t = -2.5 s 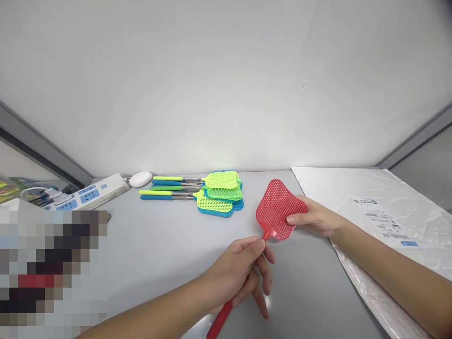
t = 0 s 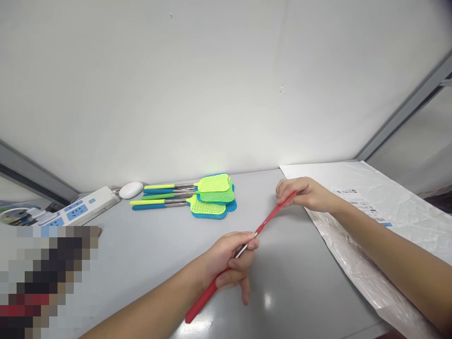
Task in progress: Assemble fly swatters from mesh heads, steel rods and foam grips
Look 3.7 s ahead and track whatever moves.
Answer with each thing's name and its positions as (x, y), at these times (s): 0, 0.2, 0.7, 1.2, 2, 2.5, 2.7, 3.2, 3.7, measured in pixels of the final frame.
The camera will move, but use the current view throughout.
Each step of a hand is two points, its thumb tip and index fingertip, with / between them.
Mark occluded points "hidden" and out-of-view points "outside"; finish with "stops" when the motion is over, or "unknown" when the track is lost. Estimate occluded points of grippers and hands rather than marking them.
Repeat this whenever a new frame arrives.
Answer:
red mesh swatter head: (278, 209) (276, 208) (267, 205) (267, 200) (267, 203) (268, 200) (266, 199) (275, 187) (268, 201)
steel rod with red foam grip: (218, 281) (216, 278) (223, 275) (225, 273) (232, 279) (233, 287) (235, 280) (237, 283) (229, 282)
left hand: (253, 234)/(253, 250) (249, 233)/(244, 249) (251, 227)/(254, 243) (249, 219)/(260, 236) (259, 225)/(261, 242) (256, 225)/(260, 243) (257, 223)/(262, 234) (254, 224)/(263, 239) (249, 223)/(256, 241)
right hand: (284, 204)/(278, 205) (286, 197)/(279, 199) (273, 208)/(256, 206) (271, 205)/(257, 201) (264, 218)/(250, 215) (263, 212)/(252, 211) (263, 213)/(251, 210) (273, 198)/(259, 193) (269, 225)/(261, 210)

